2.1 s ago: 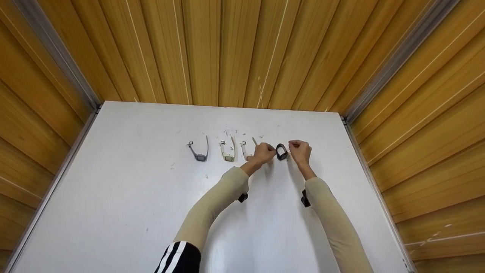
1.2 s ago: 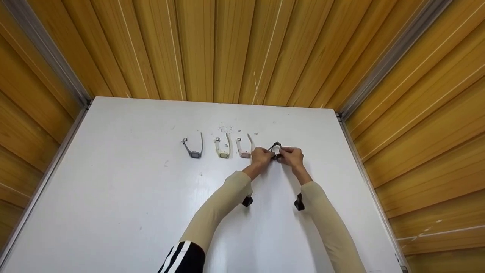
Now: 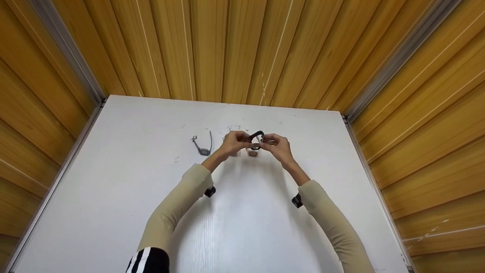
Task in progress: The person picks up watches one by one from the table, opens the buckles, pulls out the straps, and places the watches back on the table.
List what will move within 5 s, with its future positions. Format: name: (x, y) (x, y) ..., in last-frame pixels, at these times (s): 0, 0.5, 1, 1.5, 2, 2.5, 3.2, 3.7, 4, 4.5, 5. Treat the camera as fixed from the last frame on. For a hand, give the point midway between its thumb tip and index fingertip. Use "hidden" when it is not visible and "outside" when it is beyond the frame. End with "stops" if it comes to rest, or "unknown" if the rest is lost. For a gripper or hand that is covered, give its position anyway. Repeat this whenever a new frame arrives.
black wristwatch: (256, 141) (246, 144) (242, 149) (241, 151) (242, 152) (241, 152) (241, 153) (242, 151) (241, 153) stops
left hand: (257, 145) (245, 148) (243, 152) (242, 153) (242, 154) stops
right hand: (266, 143) (254, 146) (252, 150) (252, 152) (252, 152) (251, 154) (250, 154) (253, 152) (252, 152) (246, 155) (247, 155)

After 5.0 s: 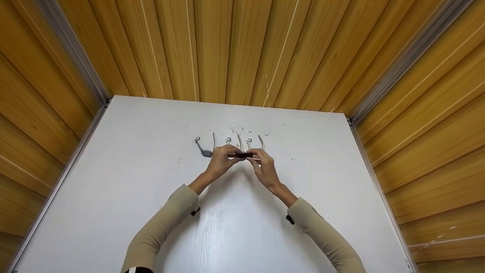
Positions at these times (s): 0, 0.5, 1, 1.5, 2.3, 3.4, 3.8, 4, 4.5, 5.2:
right hand: (250, 158) (252, 158) (251, 160) (251, 159) (249, 163) (251, 155) (253, 152) (257, 147) (253, 150) (250, 157)

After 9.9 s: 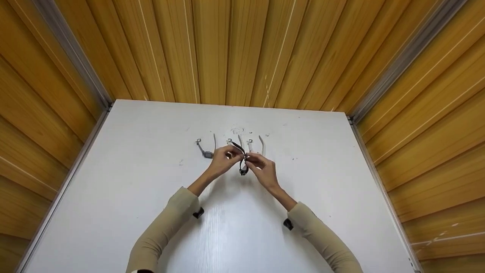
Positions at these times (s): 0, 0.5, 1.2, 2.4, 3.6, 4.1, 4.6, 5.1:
black wristwatch: (244, 162) (243, 162) (244, 162) (246, 161) (246, 161) (244, 166) (249, 167) (256, 164)
right hand: (251, 161) (251, 161) (252, 165) (255, 161) (256, 160) (259, 160) (264, 159) (273, 158)

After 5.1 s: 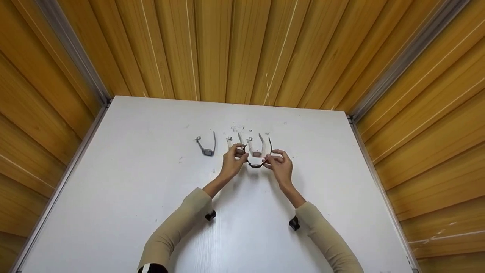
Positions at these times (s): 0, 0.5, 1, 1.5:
black wristwatch: (256, 162) (275, 152) (280, 154) (279, 153)
left hand: (251, 153) (270, 143) (277, 143) (276, 147)
right hand: (273, 156) (291, 146) stops

